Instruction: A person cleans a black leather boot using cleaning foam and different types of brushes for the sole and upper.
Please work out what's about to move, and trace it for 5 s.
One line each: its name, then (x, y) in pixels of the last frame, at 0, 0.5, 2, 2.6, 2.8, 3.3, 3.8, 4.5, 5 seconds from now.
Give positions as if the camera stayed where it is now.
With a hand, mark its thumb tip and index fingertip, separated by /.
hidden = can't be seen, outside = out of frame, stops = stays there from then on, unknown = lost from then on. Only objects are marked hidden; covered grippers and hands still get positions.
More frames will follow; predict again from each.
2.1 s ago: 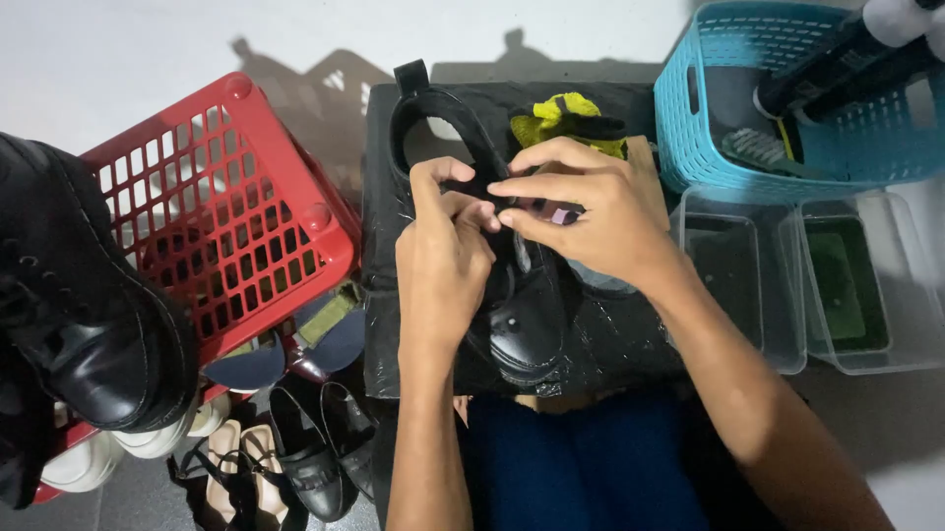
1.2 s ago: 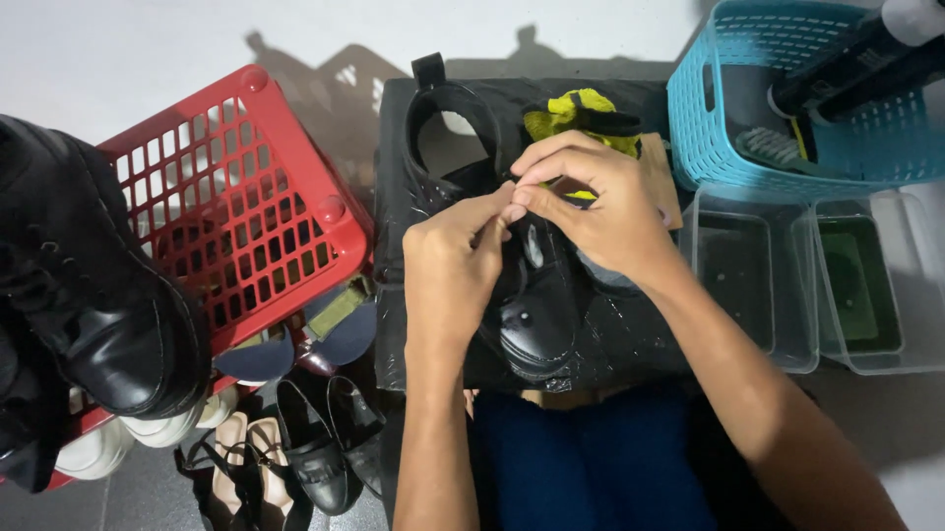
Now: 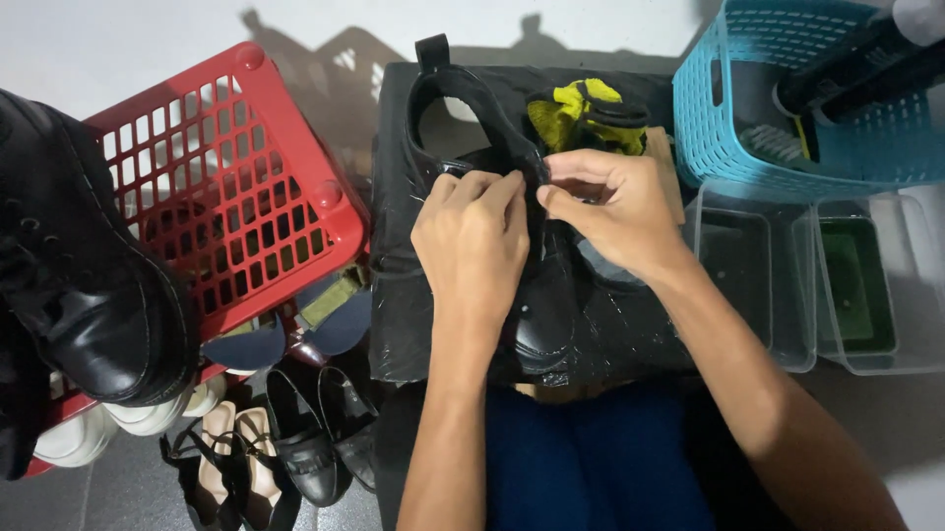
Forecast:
black shoelace: (533, 187) (530, 186) (514, 174) (556, 154) (532, 167) (567, 143) (512, 186) (577, 143) (568, 151)
left hand: (511, 186)/(520, 178) (505, 183)/(516, 179) (493, 168)/(472, 147) (471, 164)/(440, 139) (463, 167)/(431, 150) (459, 177)/(413, 156) (464, 171)/(417, 160) (456, 173)/(428, 173) (403, 168)/(390, 245)
right hand: (544, 186)/(540, 163) (543, 200)/(531, 168) (533, 189)/(519, 157) (654, 100)/(647, 82) (551, 174)/(529, 147) (655, 107)/(644, 105) (536, 184)/(518, 162) (654, 111)/(653, 108) (657, 102)/(652, 101)

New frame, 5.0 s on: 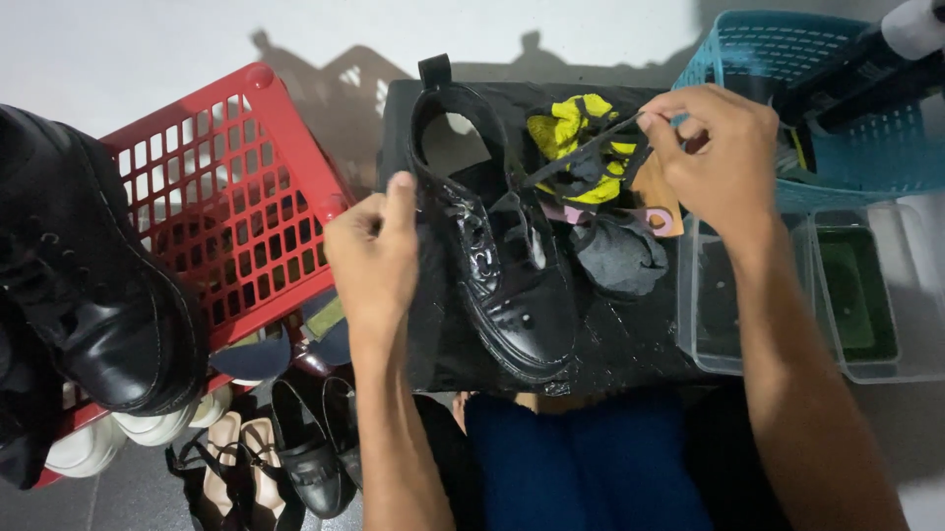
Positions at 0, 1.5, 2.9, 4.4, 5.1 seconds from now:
black shoelace: (561, 161) (549, 166) (534, 193) (531, 195) (523, 195)
left hand: (402, 178)/(389, 253) (304, 179)/(317, 257) (400, 184)/(395, 170) (420, 184)/(417, 172) (443, 200)/(451, 187)
right hand: (648, 114)/(643, 113) (722, 67)/(725, 55) (613, 185)/(607, 172) (566, 189)/(585, 175) (571, 171)/(567, 171)

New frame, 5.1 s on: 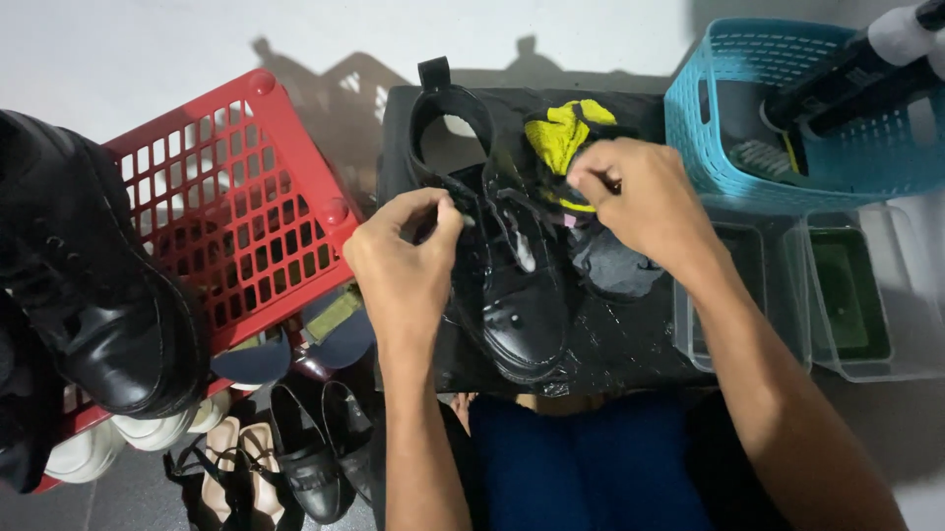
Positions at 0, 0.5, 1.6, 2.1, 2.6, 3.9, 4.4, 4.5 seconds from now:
black shoelace: (524, 201) (456, 185) (481, 130) (518, 193) (535, 187) (494, 188) (506, 179) (505, 184)
left hand: (446, 206)/(454, 193) (434, 198)/(433, 173) (484, 175)/(477, 175) (500, 174)/(493, 208) (499, 200)/(490, 236) (471, 171)/(509, 176) (472, 199)/(485, 195) (473, 200)/(489, 194)
right hand: (571, 177)/(567, 177) (475, 175)/(458, 181) (521, 54)/(505, 58) (534, 172)/(530, 174) (562, 140)/(546, 136) (506, 201)/(496, 152) (533, 181)/(524, 164) (528, 187)/(520, 173)

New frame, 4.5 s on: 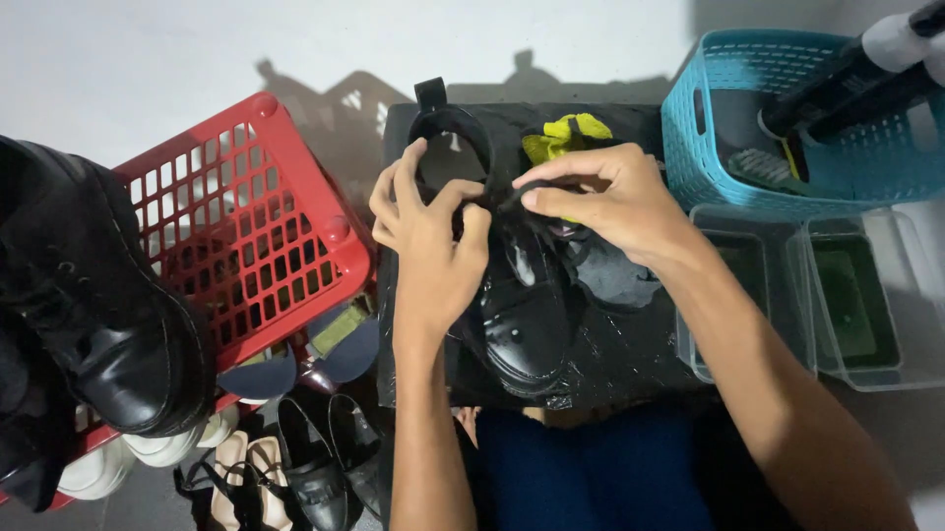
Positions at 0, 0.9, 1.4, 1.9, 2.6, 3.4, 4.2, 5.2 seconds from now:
left hand: (471, 213)/(487, 207) (487, 204)/(493, 198) (489, 207)/(493, 197) (475, 200)/(489, 195) (488, 198)/(491, 198) (491, 200)/(493, 205) (480, 198)/(476, 203) (481, 200)/(489, 194)
right hand: (524, 199)/(516, 185) (533, 195)/(523, 176) (508, 198)/(504, 180) (507, 191)/(497, 173) (507, 203)/(509, 177) (503, 199)/(512, 189) (498, 199)/(496, 186) (496, 195)/(502, 177)

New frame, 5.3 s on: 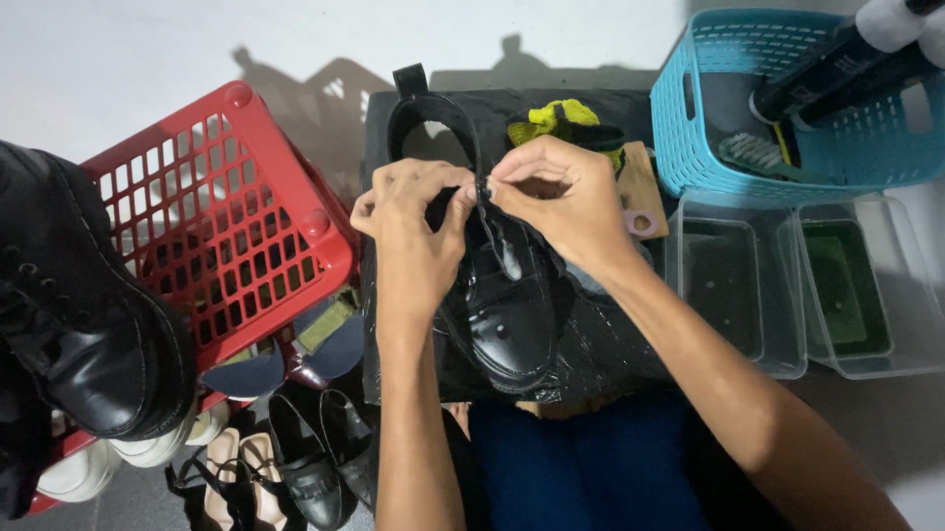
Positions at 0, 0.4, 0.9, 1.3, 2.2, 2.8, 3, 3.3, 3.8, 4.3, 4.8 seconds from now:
black shoelace: (481, 189) (480, 189) (483, 190) (470, 184) (473, 188) (467, 176) (446, 171) (469, 186) (482, 172) (392, 190) (454, 179)
left hand: (473, 189)/(478, 184) (470, 189)/(474, 185) (465, 189)/(467, 192) (443, 178)/(449, 177) (462, 203)/(470, 183) (431, 175)/(448, 169) (377, 170)/(384, 153) (429, 190)/(407, 119) (471, 167)/(478, 161) (248, 197)/(292, 183) (442, 186)/(415, 123)
right hand: (486, 188)/(495, 168) (487, 196)/(497, 172) (490, 197)/(489, 179) (505, 176)/(482, 145) (494, 191)/(466, 148) (525, 208)/(493, 180) (544, 206)/(513, 183) (542, 205)/(514, 182) (551, 186)/(511, 177) stops

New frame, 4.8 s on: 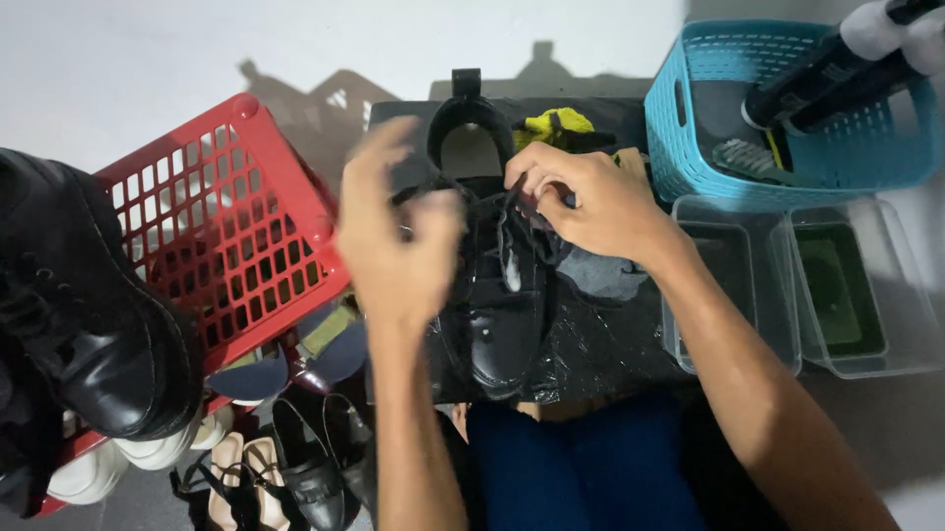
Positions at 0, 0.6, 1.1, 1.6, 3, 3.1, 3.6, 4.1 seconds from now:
black shoelace: (450, 187) (455, 183) (494, 195) (459, 186) (471, 192) (471, 194) (476, 176) (497, 154)
left hand: (439, 194)/(413, 135) (413, 176)/(414, 177) (484, 200)/(493, 151) (427, 164)/(428, 183) (490, 208)/(438, 154) (494, 226)/(439, 196) (470, 178)/(470, 177) (444, 203)/(467, 163)
right hand: (548, 188)/(509, 179) (552, 197)/(513, 184) (549, 199)/(513, 185) (531, 211)/(511, 191) (514, 172)/(514, 91) (503, 182)/(477, 133) (504, 203)/(464, 165) (508, 164)/(500, 129)

